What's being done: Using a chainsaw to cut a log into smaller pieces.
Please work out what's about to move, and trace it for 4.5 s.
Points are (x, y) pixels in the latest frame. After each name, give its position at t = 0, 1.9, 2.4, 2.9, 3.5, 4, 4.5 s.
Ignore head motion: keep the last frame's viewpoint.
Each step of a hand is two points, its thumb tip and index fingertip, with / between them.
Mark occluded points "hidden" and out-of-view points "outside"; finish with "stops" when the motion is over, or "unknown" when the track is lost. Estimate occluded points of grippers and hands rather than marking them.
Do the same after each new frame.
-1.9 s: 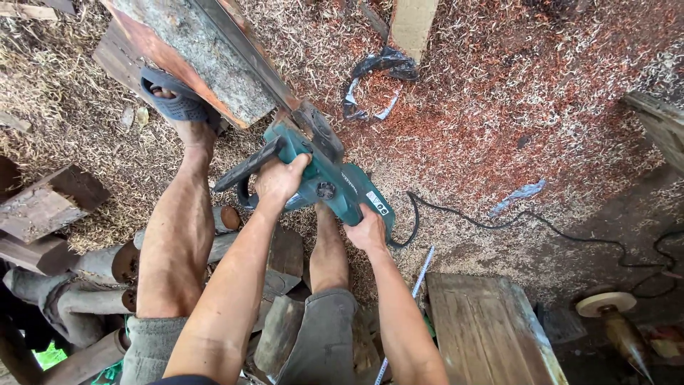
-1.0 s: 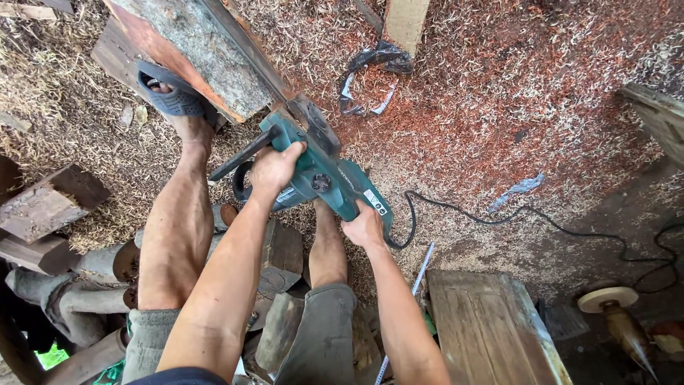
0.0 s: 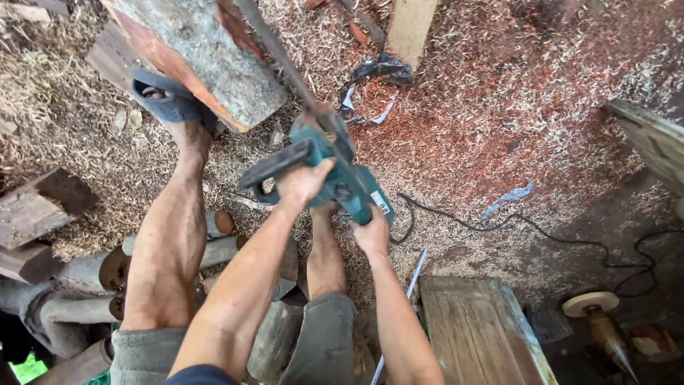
teal electric chainsaw: (329, 153) (321, 119) stops
gray-barked log with reddish wood: (201, 56) (165, 30) (185, 38) (157, 41) (112, 71) (125, 28) (133, 26)
left hand: (333, 160)/(307, 156) (163, 13)/(148, 1) unknown
right hand: (354, 220)/(369, 203) (235, 104)/(263, 70) (233, 102)/(262, 70) (259, 83)/(293, 91) (163, 32)/outside (179, 78)/(204, 15) (191, 76)/(224, 33)

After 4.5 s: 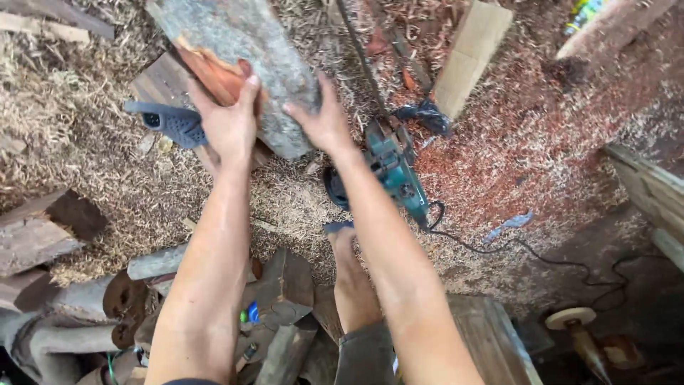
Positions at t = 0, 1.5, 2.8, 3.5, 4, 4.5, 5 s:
teal electric chainsaw: (389, 155) (397, 189) (387, 169) (386, 173) (388, 172) (388, 173) (383, 173)
gray-barked log with reddish wood: (244, 62) (268, 72) stops
left hand: (257, 83)/(194, 80) (409, 219)/(386, 195) (387, 187)/(370, 180) stops
right hand: (285, 113)/(320, 70) (411, 249)/(434, 224) (417, 229)/(426, 209) (419, 233)/(427, 209) (425, 236)/(431, 213) (420, 231)/(424, 209) (412, 231)/(420, 215)

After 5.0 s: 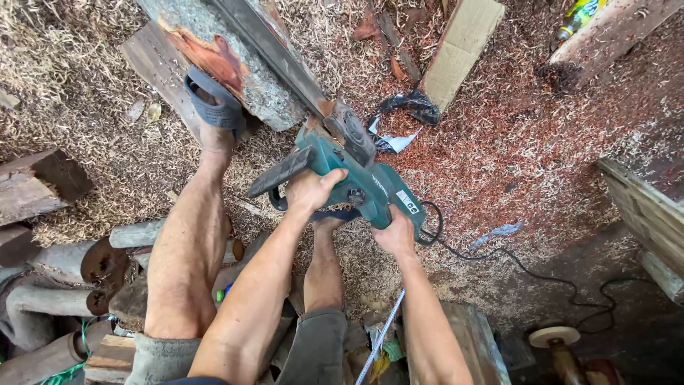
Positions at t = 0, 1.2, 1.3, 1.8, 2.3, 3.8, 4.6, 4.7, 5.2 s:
left hand: (345, 174)/(329, 170) (340, 183)/(318, 188) (340, 183)/(321, 181) (340, 178)/(324, 176) (339, 176)/(322, 176) (338, 177)/(321, 174) (338, 177)/(316, 179) (337, 177)/(316, 178) (339, 175)/(314, 173)
right hand: (374, 226)/(384, 211) (365, 227)/(374, 215) (365, 227)/(375, 213) (369, 229)/(379, 210) (370, 231)/(378, 215) (368, 241)/(378, 222) (367, 241)/(375, 224) stops

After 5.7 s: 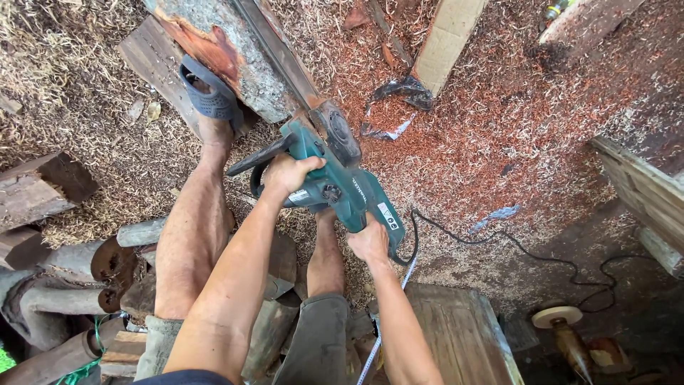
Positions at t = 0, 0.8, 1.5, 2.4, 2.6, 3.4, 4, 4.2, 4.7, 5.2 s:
teal electric chainsaw: (328, 163) (331, 164) (347, 164) (310, 139) stops
gray-barked log with reddish wood: (227, 48) (227, 48) (227, 48) (227, 48) (221, 55) (226, 79) (257, 112) (226, 109) (219, 106) (233, 117)
left hand: (323, 163)/(298, 167) (328, 165)/(305, 166) (353, 172)/(331, 173) (128, 20)/(154, 36) outside/(161, 3) (208, 100)/(188, 58) (221, 117)/(208, 112) (207, 114)/(203, 114) (181, 87)/(184, 87) (173, 104)/(203, 105)
right hand: (352, 234)/(361, 218) (352, 229)/(359, 215) (365, 233)/(377, 217) (306, 105)/(314, 106) (306, 88)/(299, 93) (292, 89)/(280, 91) (307, 111)/(304, 103) (241, 91)/(257, 74) (212, 58)/(239, 53) (231, 86)/(252, 68)

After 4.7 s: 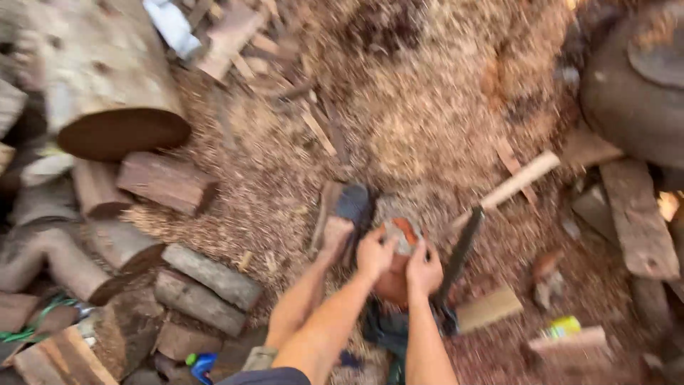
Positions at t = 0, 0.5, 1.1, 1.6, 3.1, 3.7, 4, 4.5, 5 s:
gray-barked log with reddish wood: (398, 260) (399, 271) (393, 292) (396, 268) (413, 272) (393, 260) (384, 282) (396, 286) (407, 277)
left hand: (394, 239)/(384, 233) (369, 233)/(370, 240) (375, 288)/(374, 289) (402, 277)/(384, 248) (369, 283)/(379, 261) (377, 248)/(378, 241) (362, 267)/(364, 265) (364, 258)/(378, 279) (387, 276)/(377, 261)
right hand: (420, 243)/(425, 246) (421, 263)/(427, 259) (409, 290)/(418, 294) (421, 287)/(399, 275) (441, 312)/(444, 288) (418, 280)/(416, 274) (406, 302)/(407, 306) (425, 304)/(404, 294) (448, 293)/(441, 289)

